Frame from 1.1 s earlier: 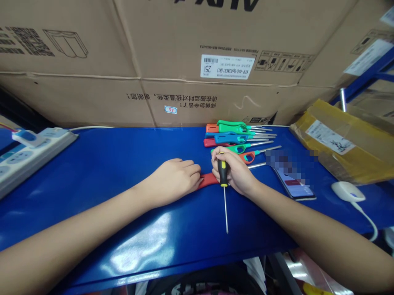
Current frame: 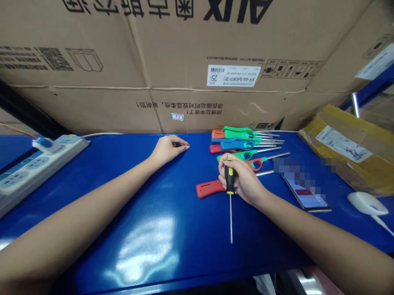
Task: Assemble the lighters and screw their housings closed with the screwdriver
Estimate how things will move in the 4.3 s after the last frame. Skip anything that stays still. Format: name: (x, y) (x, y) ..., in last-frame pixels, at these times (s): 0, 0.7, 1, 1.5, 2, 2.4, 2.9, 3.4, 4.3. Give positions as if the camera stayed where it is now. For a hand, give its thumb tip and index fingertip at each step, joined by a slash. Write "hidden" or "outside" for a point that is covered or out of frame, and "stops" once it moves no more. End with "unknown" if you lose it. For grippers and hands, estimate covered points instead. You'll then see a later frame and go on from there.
red utility lighter: (219, 186) (226, 185) (214, 209) (199, 203) (203, 221) (203, 221) (203, 223) (197, 215) (189, 224)
black and yellow screwdriver: (230, 191) (220, 144) (204, 172) (203, 183) stops
left hand: (188, 147)/(188, 145) (219, 193)/(215, 179) (194, 218)/(202, 210) (196, 210)/(195, 207) (197, 235)/(206, 229) (196, 232)/(209, 221) (197, 231)/(209, 231) (193, 229)/(193, 235) (184, 257)/(201, 240)
right hand: (222, 162)/(224, 166) (237, 144)/(236, 147) (217, 177)/(214, 171) (221, 199)/(216, 191) (218, 224)/(228, 225) (225, 232)/(229, 231) (231, 236)/(231, 234) (220, 223)/(224, 223) (213, 227)/(218, 225)

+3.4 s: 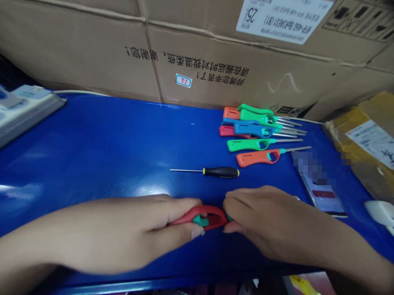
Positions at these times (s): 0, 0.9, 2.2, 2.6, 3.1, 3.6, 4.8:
red utility lighter: (203, 216) (193, 229) (200, 204) (200, 204) (215, 183) (224, 196) (223, 180)
left hand: (197, 234)/(196, 239) (184, 275)/(206, 249) (215, 216)/(208, 214) (213, 216)/(206, 213) (212, 200)/(203, 195) (215, 214)/(210, 198) (224, 211)/(223, 195)
right hand: (227, 223)/(233, 224) (218, 226)/(225, 225) (252, 157)/(240, 160) (253, 155)/(236, 159) (264, 150)/(248, 155) (269, 156)/(255, 170) (222, 192)/(221, 171)

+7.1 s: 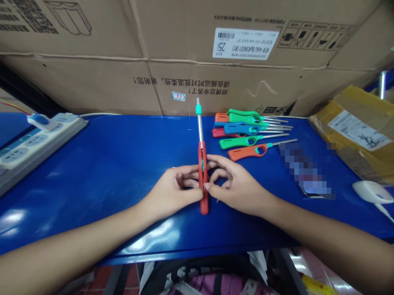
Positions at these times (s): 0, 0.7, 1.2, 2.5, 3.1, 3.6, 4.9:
red utility lighter: (203, 164) (195, 154) (189, 157) (187, 166) (190, 167) (192, 168) (192, 171)
left hand: (210, 194)/(214, 170) (207, 188)/(206, 163) (197, 168)/(195, 150) (197, 168)/(197, 156) (200, 168)/(198, 154) (195, 160)/(192, 152) (187, 160)/(189, 152)
right hand: (205, 188)/(201, 159) (205, 195)/(196, 161) (213, 182)/(207, 167) (205, 196)/(192, 182) (208, 193)/(193, 175) (206, 183)/(194, 172) (207, 182)/(194, 178)

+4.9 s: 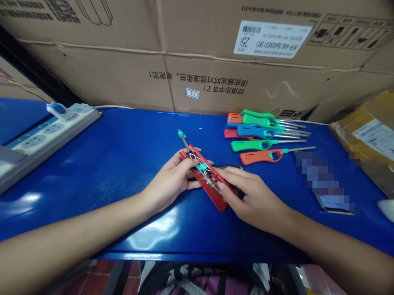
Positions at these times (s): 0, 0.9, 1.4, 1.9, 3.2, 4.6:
red utility lighter: (203, 171) (200, 174) (200, 175) (197, 176) (175, 147) (171, 146)
left hand: (199, 160)/(202, 152) (208, 172)/(202, 153) (208, 170)/(202, 153) (196, 151)/(199, 148) (173, 154)/(183, 141) (156, 151)/(175, 142)
right hand: (219, 184)/(205, 179) (213, 191)/(202, 179) (213, 193)/(201, 183) (207, 203)/(196, 176) (210, 147)/(203, 140) (204, 153)/(200, 154)

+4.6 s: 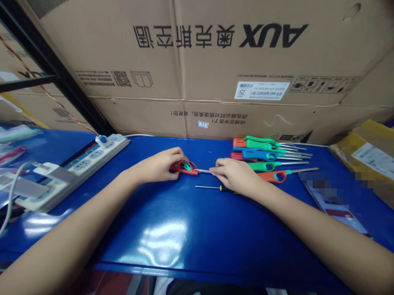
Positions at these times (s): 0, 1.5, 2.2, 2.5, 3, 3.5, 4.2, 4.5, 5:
red utility lighter: (187, 168) (189, 167) (190, 165) (191, 168) (183, 158) (171, 141) stops
black and yellow screwdriver: (221, 188) (221, 188) (221, 188) (221, 188) (221, 188) (221, 188) (228, 192) (240, 176) (277, 151)
orange utility lighter: (277, 176) (277, 176) (277, 176) (277, 176) (277, 176) (277, 176) (277, 176) (277, 176) (265, 178)
left hand: (176, 172)/(191, 164) (184, 172)/(193, 164) (186, 171)/(195, 158) (187, 174)/(197, 162) (179, 160)/(186, 154) (167, 144)/(170, 138) (175, 139)/(172, 139) (198, 149)/(196, 148) (259, 187)/(253, 177)
right hand: (215, 173)/(211, 175) (216, 173)/(213, 175) (216, 173)/(213, 175) (215, 173)/(212, 174) (213, 159)/(213, 157) (205, 146)/(204, 143) (230, 198)/(226, 191) (239, 183)/(235, 179) (271, 150)/(272, 147)

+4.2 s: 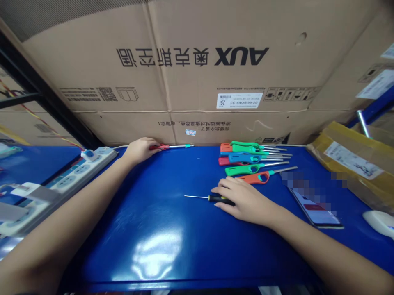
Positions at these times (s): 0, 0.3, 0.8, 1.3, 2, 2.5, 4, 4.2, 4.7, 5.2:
black and yellow screwdriver: (212, 197) (217, 183) (249, 156) (253, 174) (220, 180) (213, 176) (213, 180) (213, 183) (215, 183) (218, 175)
orange utility lighter: (260, 178) (260, 178) (252, 180) (238, 192) (227, 198) (225, 197) (215, 198) (217, 197) (222, 195) (218, 197)
left hand: (163, 149)/(161, 149) (186, 157)/(184, 156) (244, 190)/(239, 180) (217, 203)/(217, 194) (219, 209)/(218, 197) (218, 208)/(218, 196) (218, 205)/(216, 197) stops
right hand: (217, 203)/(214, 196) (223, 188)/(220, 185) (250, 155)/(252, 152) (258, 155)/(253, 158) (214, 172)/(217, 169) (204, 172)/(210, 169) (203, 177)/(209, 177) (207, 176)/(208, 175) (210, 173)/(215, 172) (208, 174)/(216, 172)

